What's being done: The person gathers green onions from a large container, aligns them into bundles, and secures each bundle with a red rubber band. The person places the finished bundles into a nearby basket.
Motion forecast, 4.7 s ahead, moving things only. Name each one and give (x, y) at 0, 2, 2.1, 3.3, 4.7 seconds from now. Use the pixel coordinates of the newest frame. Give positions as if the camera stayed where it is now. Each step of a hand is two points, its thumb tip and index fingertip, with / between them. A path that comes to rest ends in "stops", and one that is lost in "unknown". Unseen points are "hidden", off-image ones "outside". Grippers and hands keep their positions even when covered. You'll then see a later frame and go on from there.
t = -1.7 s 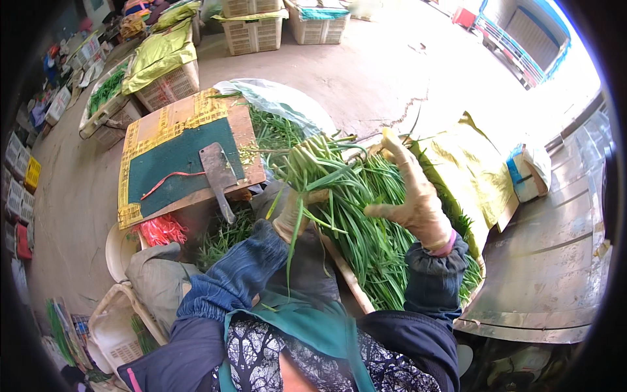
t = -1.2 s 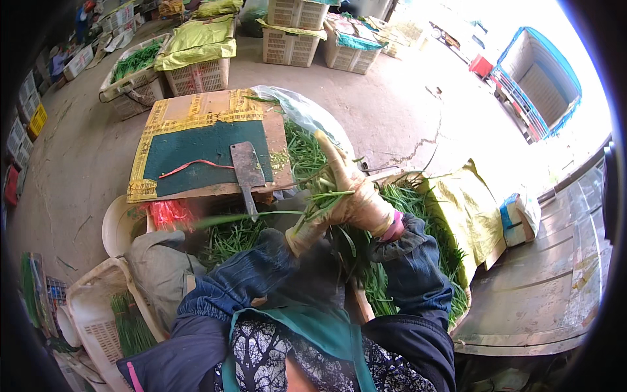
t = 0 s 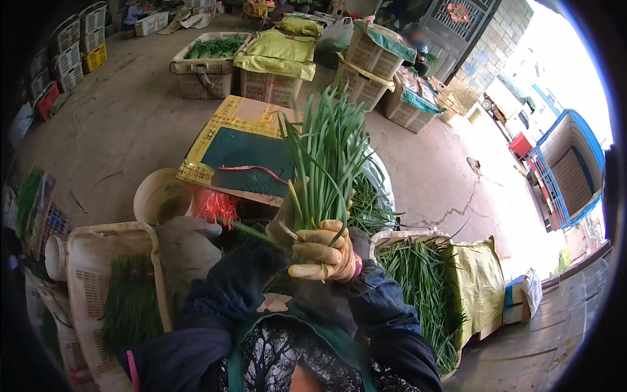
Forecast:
large bunch of green onions: (323, 167) (278, 124) (283, 125) (224, 191) (213, 202)
left hand: (310, 178)/(352, 190) (280, 154)/(285, 142) (279, 158)/(282, 149) (193, 147)/(196, 140) (171, 194)/(173, 182)
right hand: (296, 254)/(283, 271) (272, 132)/(284, 98) (269, 139)/(283, 95) (290, 246)/(286, 245) (276, 225)/(268, 220)

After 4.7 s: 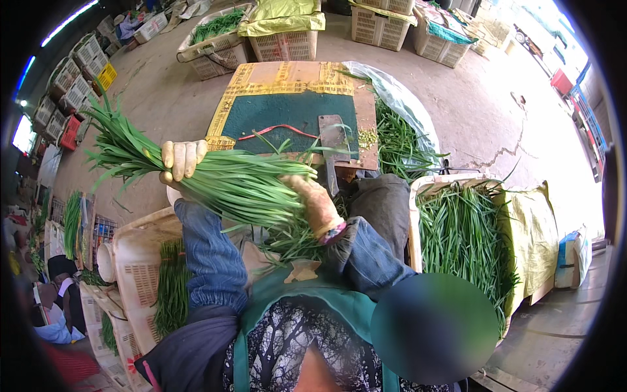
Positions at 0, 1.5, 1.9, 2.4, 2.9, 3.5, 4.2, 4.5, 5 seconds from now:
large bunch of green onions: (211, 174) (190, 193) (210, 167) (217, 163) (222, 161) (227, 153) (223, 160) (211, 164) (224, 165)
left hand: (165, 178)/(166, 166) (117, 190)/(116, 181) (148, 159)/(149, 153) (162, 157)/(167, 156) (174, 157)/(178, 155) (178, 154)/(182, 152) (170, 153)/(172, 148) (157, 162)/(157, 155) (169, 160)/(170, 152)
right hand: (290, 184)/(283, 180) (309, 173)/(295, 157) (298, 203)/(293, 217) (293, 170)/(289, 159) (320, 183)/(318, 174) (326, 167)/(317, 169) (287, 215)/(283, 214) (325, 227)/(321, 217) (287, 196)/(277, 193)

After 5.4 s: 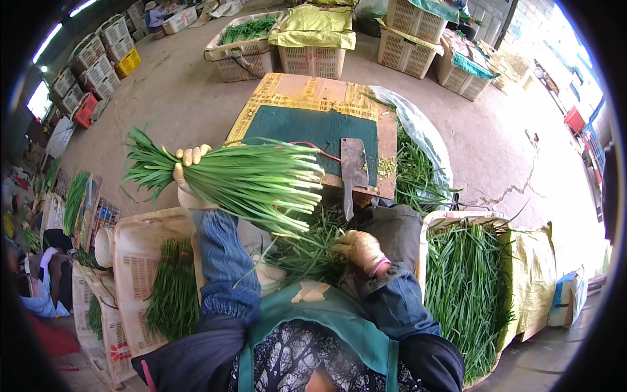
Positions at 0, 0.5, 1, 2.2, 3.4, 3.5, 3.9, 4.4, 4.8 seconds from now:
large bunch of green onions: (233, 179) (249, 183) (244, 187) (238, 190) (243, 153) (240, 151) (251, 155) stops
left hand: (177, 166)/(178, 158) (182, 165)/(184, 156) (183, 159)/(187, 152) (176, 168)/(179, 159) (205, 115)/(208, 110) (200, 113)/(203, 109) (206, 118)/(209, 112) (192, 126)/(195, 122) (196, 127)/(200, 122)
right hand: (333, 248)/(332, 242) (313, 207)/(303, 200) (341, 260)/(337, 260) (336, 224)/(328, 221) (305, 231)/(304, 223) (321, 233)/(322, 229) (314, 209)/(313, 195) (326, 239)/(325, 234) (321, 197)/(313, 188)

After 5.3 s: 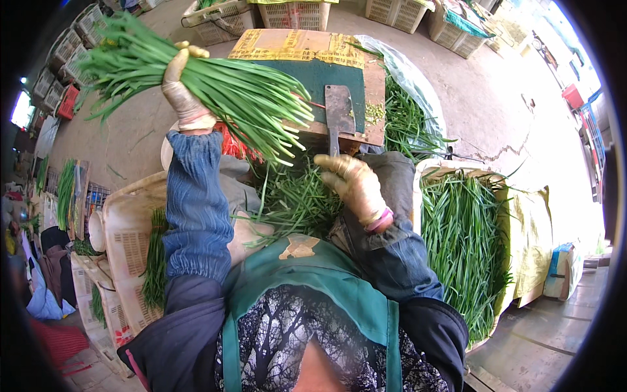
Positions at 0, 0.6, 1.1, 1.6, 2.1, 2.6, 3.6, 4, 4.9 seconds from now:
large bunch of green onions: (214, 86) (234, 90) (240, 62) (307, 85) (236, 106) (198, 100) (201, 96) (203, 96) (206, 98)
left hand: (182, 54)/(184, 46) (187, 55)/(192, 46) (239, 30)/(232, 25) (324, 61)/(340, 45) (221, 49)/(230, 44) (166, 59)/(167, 57) (166, 66)/(166, 65) (174, 65)/(174, 68) (168, 68)/(171, 65)
right hand: (329, 176)/(326, 164) (318, 137)/(307, 132) (309, 156)/(331, 100) (297, 91)/(290, 79) (294, 182)/(284, 151) (315, 199)/(317, 169) (308, 153)/(303, 160) (303, 157)/(291, 138) (333, 192)/(325, 178)

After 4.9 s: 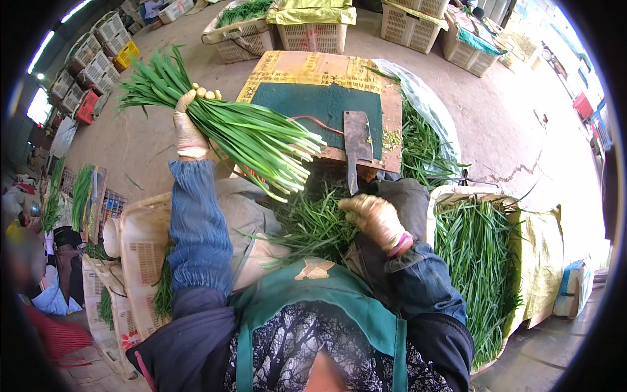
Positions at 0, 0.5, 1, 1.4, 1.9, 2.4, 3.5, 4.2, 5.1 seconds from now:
large bunch of green onions: (230, 122) (263, 128) (308, 92) (308, 98) (303, 95) stops
left hand: (193, 91)/(196, 87) (255, 93)/(266, 88) (303, 61)/(303, 67) (287, 85)/(274, 90) (278, 101)/(281, 97) (269, 97)/(280, 98) stops
right hand: (350, 219)/(343, 206) (301, 189)/(302, 145) (310, 132)/(331, 116) (321, 126)/(343, 116) (331, 124)/(335, 115) (270, 148)/(283, 142) (283, 138)/(281, 136) (281, 132)/(289, 119) (287, 115)/(294, 116)

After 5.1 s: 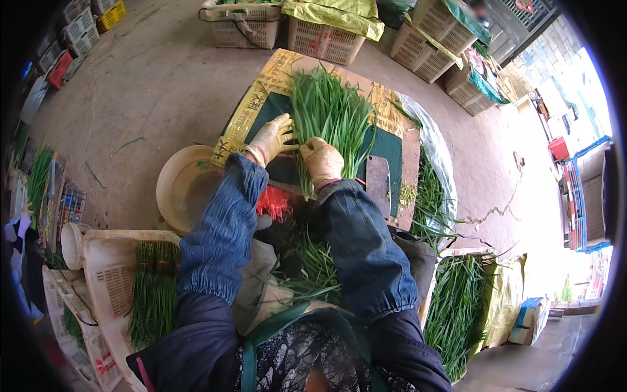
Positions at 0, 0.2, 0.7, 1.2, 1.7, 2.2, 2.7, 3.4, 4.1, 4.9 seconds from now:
left hand: (285, 112)/(293, 119) (286, 114)/(291, 120) (284, 114)/(290, 122) (281, 115)/(285, 122) (283, 120)/(286, 122) (295, 136)/(285, 123) (294, 136)/(288, 120) (255, 123)/(250, 113) (461, 262)/(457, 258) (463, 284)/(456, 269)
right hand: (302, 147)/(308, 148) (312, 144)/(310, 148) (302, 158)/(309, 152) (304, 160)/(309, 152) (310, 176)/(309, 147) (303, 174)/(311, 158) (318, 157)/(320, 159) (350, 315)/(353, 298) (445, 290)/(468, 277) (442, 301)/(470, 288)

